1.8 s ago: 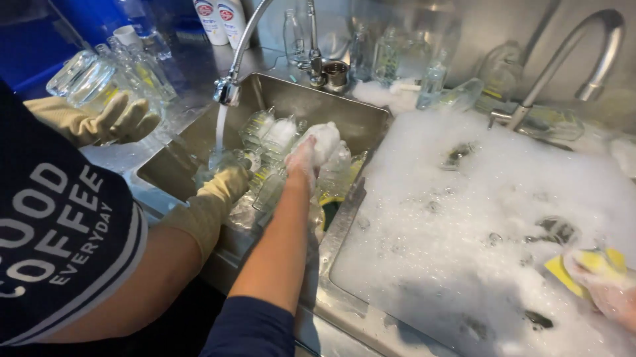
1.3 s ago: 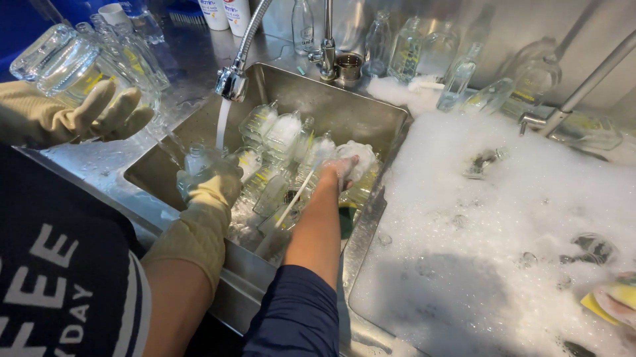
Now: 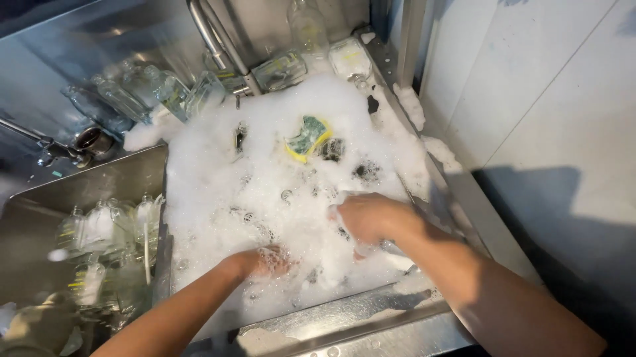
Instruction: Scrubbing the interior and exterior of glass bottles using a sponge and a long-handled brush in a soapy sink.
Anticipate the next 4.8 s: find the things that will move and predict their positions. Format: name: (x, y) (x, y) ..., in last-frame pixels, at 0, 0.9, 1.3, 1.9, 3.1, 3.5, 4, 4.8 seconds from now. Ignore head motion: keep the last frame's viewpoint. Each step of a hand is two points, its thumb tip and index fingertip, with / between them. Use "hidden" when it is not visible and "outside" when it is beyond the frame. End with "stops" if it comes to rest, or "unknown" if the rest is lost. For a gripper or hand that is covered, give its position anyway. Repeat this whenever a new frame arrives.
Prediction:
long white bottle brush: (383, 253) (364, 255) (379, 191) (382, 175) (378, 178) (380, 178) (355, 169) (356, 161)
flat glass bottle with yellow and teal print: hidden hidden hidden hidden hidden (255, 213) (226, 194) (206, 197)
left hand: (285, 269)/(286, 261) (263, 279)/(269, 276) (270, 259)/(276, 261) (268, 257)/(274, 253) (276, 241)/(274, 235) (262, 211)/(256, 215) (229, 200)/(231, 192) (218, 195)/(220, 186)
right hand: (357, 246)/(349, 224) (347, 245)/(346, 245) (358, 197)/(343, 190) (379, 175)/(372, 166) (377, 174)/(367, 171) (385, 175)/(370, 173) (361, 168)/(363, 159) (379, 163)/(375, 162)

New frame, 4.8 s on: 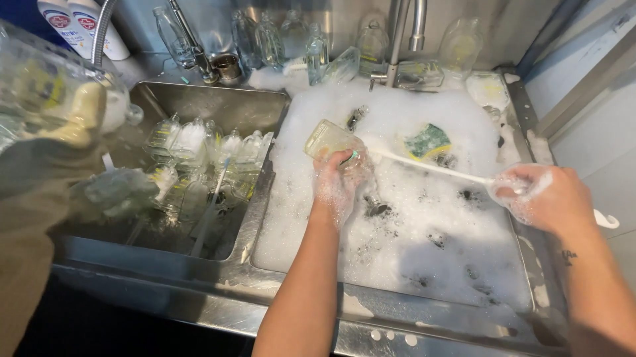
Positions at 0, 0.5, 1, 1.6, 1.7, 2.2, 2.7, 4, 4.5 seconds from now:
long white bottle brush: (482, 179) (468, 197) (496, 193) (491, 183) (496, 180) (486, 182) (468, 205) (470, 183) (476, 180)
flat glass bottle with yellow and teal print: (336, 149) (334, 151) (336, 142) (324, 151) (321, 153) (307, 160) (307, 156) (344, 152) (351, 156)
left hand: (351, 152)/(349, 145) (349, 156)/(336, 146) (325, 137)/(343, 130) (289, 141)/(324, 131) (283, 144)/(319, 135) (279, 145)/(295, 154) (316, 138)/(271, 159) (351, 126)/(317, 138) (349, 132)/(344, 141)
right hand: (512, 190)/(499, 189) (491, 204)/(477, 201) (538, 198)/(512, 204) (536, 202)/(500, 189) (520, 192)/(500, 188) (508, 194)/(505, 190) (482, 212)/(469, 211) (456, 192)/(425, 181) (425, 182)/(431, 183)

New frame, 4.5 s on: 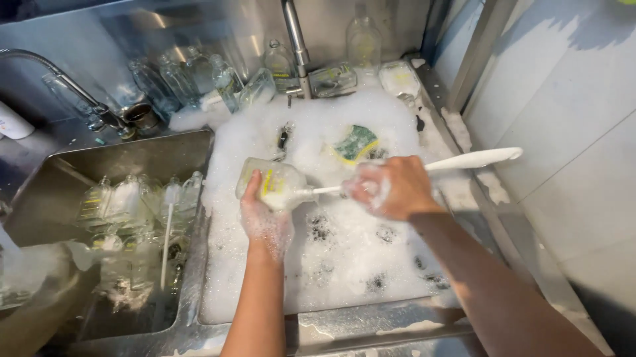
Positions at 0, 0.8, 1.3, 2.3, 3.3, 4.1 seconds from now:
long white bottle brush: (397, 176) (398, 183) (427, 161) (431, 179) (436, 187) (426, 187)
flat glass bottle with yellow and teal print: (275, 184) (293, 181) (293, 182) (328, 181) (318, 181) (311, 187)
left hand: (261, 164)/(268, 170) (278, 157)/(259, 168) (266, 167)/(262, 176) (312, 168)/(301, 165) (298, 165)/(294, 162) (297, 171)/(293, 177)
right hand: (352, 190)/(361, 188) (334, 192)/(358, 187) (367, 167)/(391, 168) (351, 196)/(364, 179) (376, 179)/(385, 187) (365, 168)/(380, 184)

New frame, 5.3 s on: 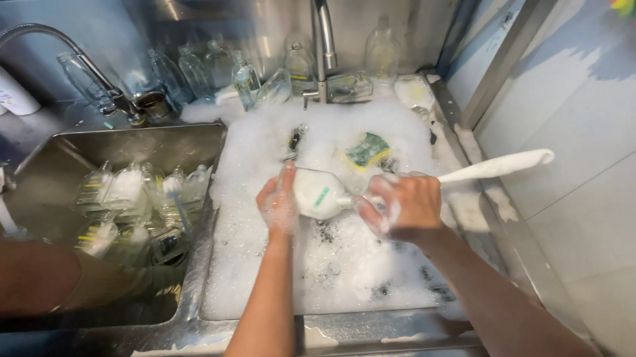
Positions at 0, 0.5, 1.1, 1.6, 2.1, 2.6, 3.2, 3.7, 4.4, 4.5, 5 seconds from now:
long white bottle brush: (427, 182) (419, 201) (436, 196) (433, 199) (427, 203) (451, 183) (432, 190) (443, 185) (436, 188) (445, 186) (430, 194)
flat glass bottle with yellow and teal print: (316, 193) (299, 196) (319, 185) (317, 194) (310, 191) (298, 195) (298, 192) (299, 193) (306, 201) (303, 195) (304, 202)
left hand: (298, 161)/(297, 173) (263, 167)/(268, 161) (282, 173)/(287, 162) (277, 169)/(287, 161) (287, 166)/(286, 158) (269, 175)/(266, 179) (255, 168)/(273, 176) (254, 177)/(272, 189) (268, 174)/(284, 193) (261, 174)/(278, 189) (266, 169)/(274, 187)
right hand: (359, 201)/(376, 200) (374, 207)/(371, 209) (388, 191)/(383, 191) (389, 208)/(386, 212) (380, 216)/(379, 220) (402, 198)/(410, 195) (390, 190)/(396, 186) (391, 185)/(406, 186) (387, 206)/(405, 202) (408, 191)/(425, 192) (381, 216)/(394, 206)

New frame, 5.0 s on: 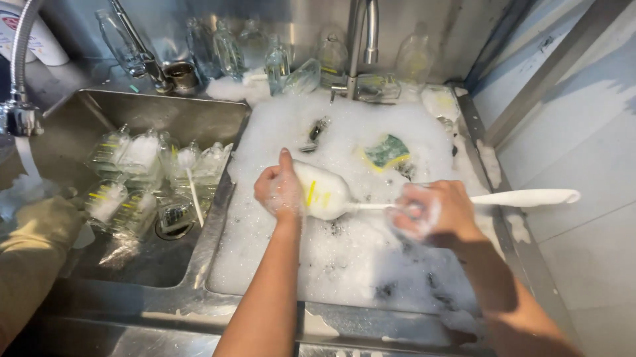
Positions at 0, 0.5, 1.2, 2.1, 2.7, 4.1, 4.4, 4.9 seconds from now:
long white bottle brush: (447, 202) (445, 204) (443, 210) (471, 201) (462, 199) (451, 203) (448, 210) (441, 216)
flat glass bottle with yellow and teal print: (319, 192) (337, 197) (325, 194) (332, 191) (335, 191) (320, 191) (328, 195) (332, 181)
left hand: (287, 154)/(292, 173) (318, 160)/(312, 172) (305, 151)/(303, 157) (312, 154)/(308, 167) (317, 157)/(312, 167) (295, 158)/(293, 160) (305, 161)/(306, 166) (323, 152)/(293, 171)
right hand: (394, 217)/(408, 209) (384, 226)/(400, 216) (396, 225)/(401, 218) (406, 216)/(415, 215) (394, 208)/(416, 216) (382, 207)/(390, 202) (379, 217)/(384, 212) (376, 212)/(381, 202)

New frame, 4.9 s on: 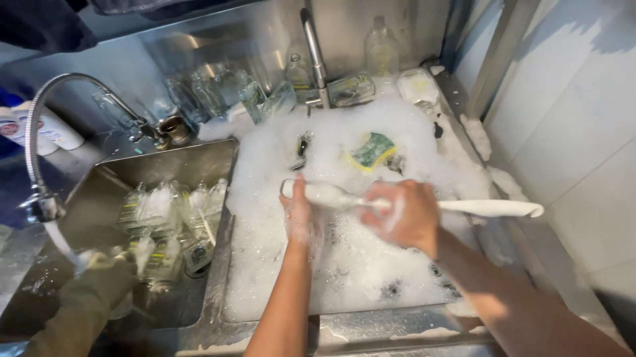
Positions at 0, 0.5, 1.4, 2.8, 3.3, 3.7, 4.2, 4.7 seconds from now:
long white bottle brush: (422, 205) (431, 189) (453, 198) (453, 182) (454, 180) (428, 207) (459, 195) (439, 193)
flat glass bottle with yellow and teal print: (318, 193) (305, 189) (313, 192) (317, 198) (306, 194) (320, 197) (320, 184) (300, 187)
left hand: (299, 170)/(282, 192) (289, 176)/(278, 181) (304, 200)/(284, 167) (288, 175)/(289, 175) (274, 173)/(276, 171) (292, 172)/(291, 170) (296, 164)/(289, 172) (283, 175)/(272, 176)
right hand: (359, 215)/(363, 204) (381, 202)/(388, 194) (414, 203)/(410, 207) (397, 189)/(409, 192) (409, 179)/(411, 186) (375, 215)/(375, 206) (397, 194)/(393, 187) (388, 205)/(382, 205)

